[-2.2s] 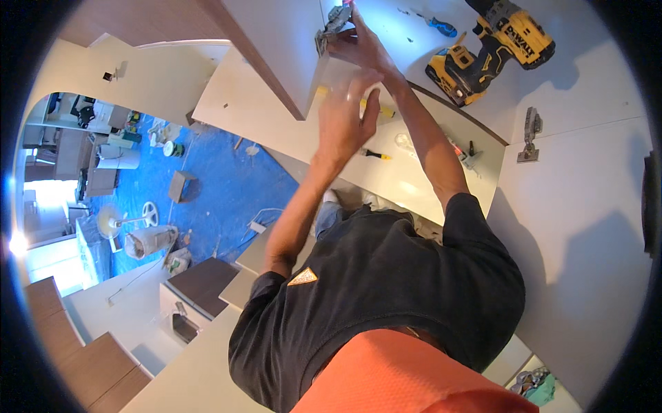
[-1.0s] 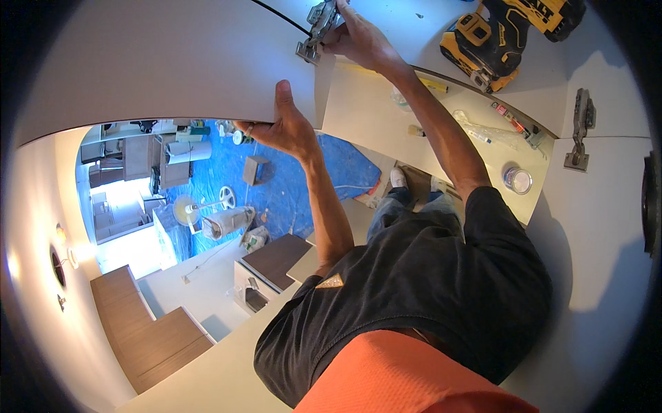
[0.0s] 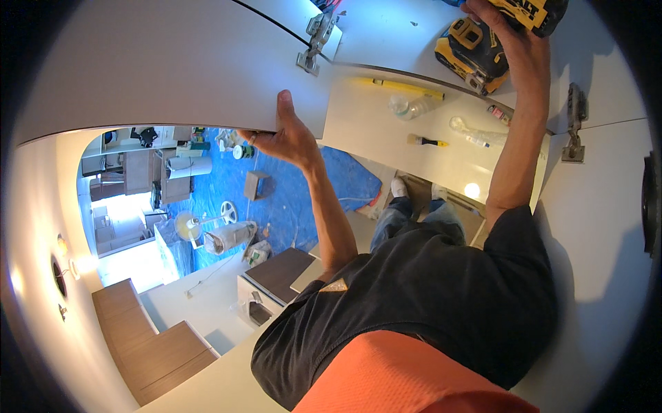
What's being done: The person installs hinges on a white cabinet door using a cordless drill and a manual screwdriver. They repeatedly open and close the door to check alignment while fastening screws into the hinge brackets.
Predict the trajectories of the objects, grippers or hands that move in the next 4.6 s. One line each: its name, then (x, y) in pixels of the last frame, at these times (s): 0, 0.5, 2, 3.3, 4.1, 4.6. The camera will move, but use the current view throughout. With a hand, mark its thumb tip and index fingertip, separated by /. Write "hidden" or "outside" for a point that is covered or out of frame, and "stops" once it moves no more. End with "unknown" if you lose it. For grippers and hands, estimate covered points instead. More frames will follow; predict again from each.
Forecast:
yellow and black DeWalt cordless drill: (503, 23) (500, 26) (429, 76) (426, 72) stops
hinged cabinet door, white with wood-grain front: (176, 70) (175, 67) (176, 73) (179, 79) stops
right hand: (477, 4)/outside (466, 2)/outside (414, 77)/(406, 65) (409, 75)/(400, 67) (409, 76)/(398, 65) (401, 79)/(396, 64)

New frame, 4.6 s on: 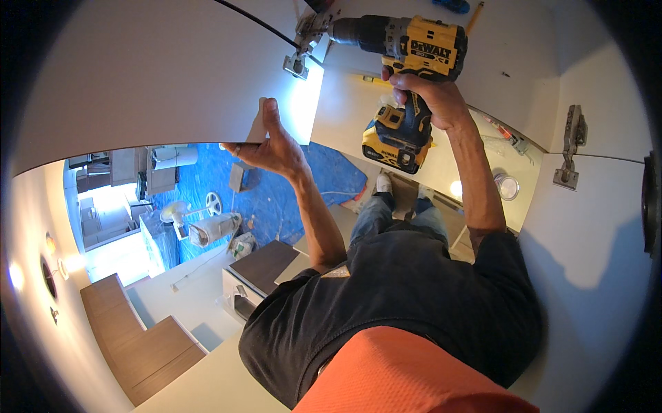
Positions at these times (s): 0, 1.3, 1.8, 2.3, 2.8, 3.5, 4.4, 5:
yellow and black DeWalt cordless drill: (416, 81) (410, 70) (480, 89) (565, 94) (594, 48) (592, 32) (601, 48) (580, 25)
hinged cabinet door, white with wood-grain front: (163, 83) (163, 71) (200, 63) outside outside hidden hidden hidden
left hand: (273, 103)/(226, 116) (274, 97)/(224, 111) (286, 102)/(238, 100) (346, 89)/(293, 72) (390, 70)/(322, 57) (414, 47)/(348, 32) (430, 76)/(390, 44) (321, 26)/outside
right hand: (394, 86)/(388, 70) (384, 82)/(378, 66) (463, 75)/(462, 53) (542, 65)/(557, 31) unknown

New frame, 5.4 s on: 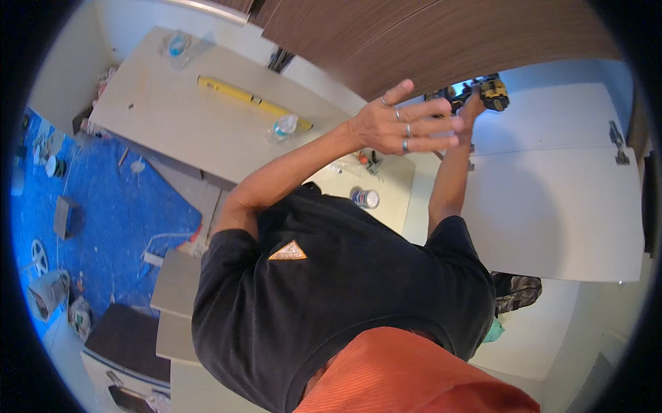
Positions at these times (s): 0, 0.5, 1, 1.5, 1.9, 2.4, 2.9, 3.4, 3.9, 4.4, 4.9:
yellow and black DeWalt cordless drill: (476, 93) (468, 94) (470, 95) (469, 99) (472, 102) (477, 104) (472, 103) (489, 110) (489, 110) (489, 110) (482, 101)
hinged cabinet door, white with wood-grain front: (486, 43) (467, 44) (426, 43) (364, 52) (351, 56) outside outside outside outside outside (402, 9)
left hand: (425, 129)/(452, 137) (416, 80)/(438, 63) (415, 96)/(387, 44) (394, 90)/(386, 52) (377, 111)/(362, 60) (323, 103)/(314, 86) (324, 96)/(317, 87) (322, 96)/(315, 88) (318, 100)/(311, 86) (309, 100)/(298, 85) (401, 125)/(410, 116)
right hand: (471, 85)/(480, 81) (469, 83)/(476, 80) (463, 80)/(471, 77) (458, 77)/(463, 74) (455, 77)/(461, 72) (467, 76)/(471, 72) (468, 77)/(474, 77) (418, 92)/(419, 85) (421, 91)/(425, 85) (444, 98)/(450, 98) (469, 81)/(481, 96)

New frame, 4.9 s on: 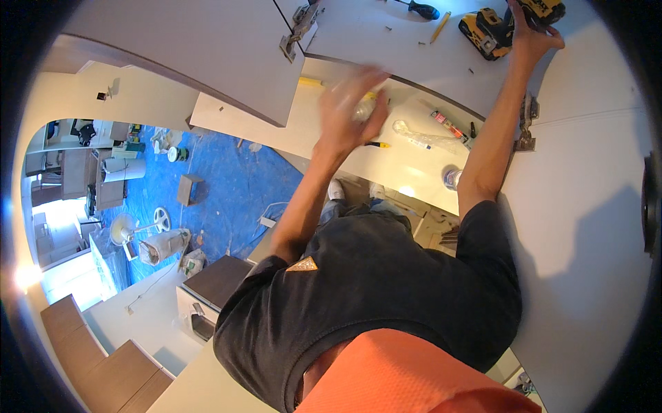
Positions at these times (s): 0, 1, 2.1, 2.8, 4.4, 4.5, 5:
yellow and black DeWalt cordless drill: (514, 23) (511, 40) (414, 124) (391, 136) (390, 67) (386, 60) (390, 50)
small metal screw: (388, 28) hidden (355, 40) hidden hidden hidden (307, 13)
left hand: (379, 97)/(380, 82) (414, 37)/(409, 34) (338, 37)/(351, 34) (304, 54)/(314, 42) (299, 21)/(312, 9) (301, 23)/(308, 12) (315, 29)/(317, 15)
right hand: (518, 4)/(548, 25) outside (395, 148)/(394, 132) (375, 159)/(369, 139) (368, 81)/(363, 68) (364, 76)/(362, 62) (372, 72)/(370, 59)

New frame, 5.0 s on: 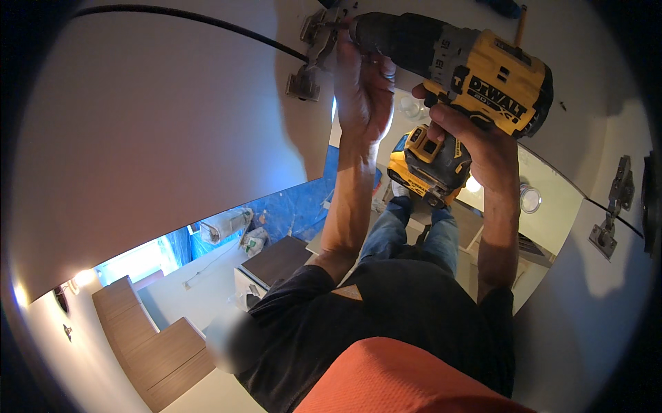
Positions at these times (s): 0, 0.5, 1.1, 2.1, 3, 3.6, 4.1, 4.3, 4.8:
yellow and black DeWalt cordless drill: (463, 105) (464, 99) (456, 106) (450, 109) (455, 111) (453, 110) (448, 107) stops
small metal screw: (329, 25) (326, 27) (306, 39) stops
left hand: (347, 46)/(349, 19) (349, 48)/(344, 20) (389, 113)/(388, 90) (384, 112)/(389, 94) (386, 114)/(394, 95) (388, 114)/(394, 96) (380, 112)/(388, 95) (381, 113)/(388, 93) (385, 113)/(389, 94)
right hand: (436, 114)/(432, 90) (438, 110)/(432, 92) (419, 116)/(419, 111) (415, 121)/(408, 109) (422, 124)/(417, 113) (420, 124)/(415, 116) (415, 121)/(411, 116) stops

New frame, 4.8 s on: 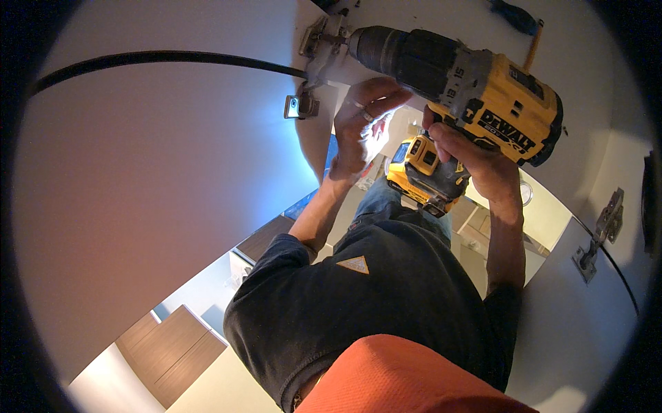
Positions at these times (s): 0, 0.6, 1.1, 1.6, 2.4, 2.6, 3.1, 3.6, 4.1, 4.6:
yellow and black DeWalt cordless drill: (468, 123) (463, 119) (458, 119) (553, 243) (511, 210) (512, 207) (480, 169) (460, 163) (456, 157) (458, 151)
small metal screw: hidden hidden hidden (463, 48) (456, 91) (451, 89) hidden hidden hidden hidden
left hand: (399, 114)/(406, 98) (397, 109)/(408, 97) (393, 102)/(407, 92) (427, 65)/(436, 46) (455, 92)/(449, 82) (445, 93)/(441, 82) (387, 53)/(407, 45) (358, 42)/(375, 28) (360, 48)/(371, 30) (404, 103)/(391, 69)
right hand: (432, 132)/(430, 123) (430, 129)/(428, 121) (420, 123)/(420, 111) (550, 224)/(572, 196) (496, 205)/(502, 178) (495, 204)/(500, 177) (464, 160)/(460, 142) (453, 138)/(445, 118) (442, 125)/(436, 113) (436, 138)/(429, 133)

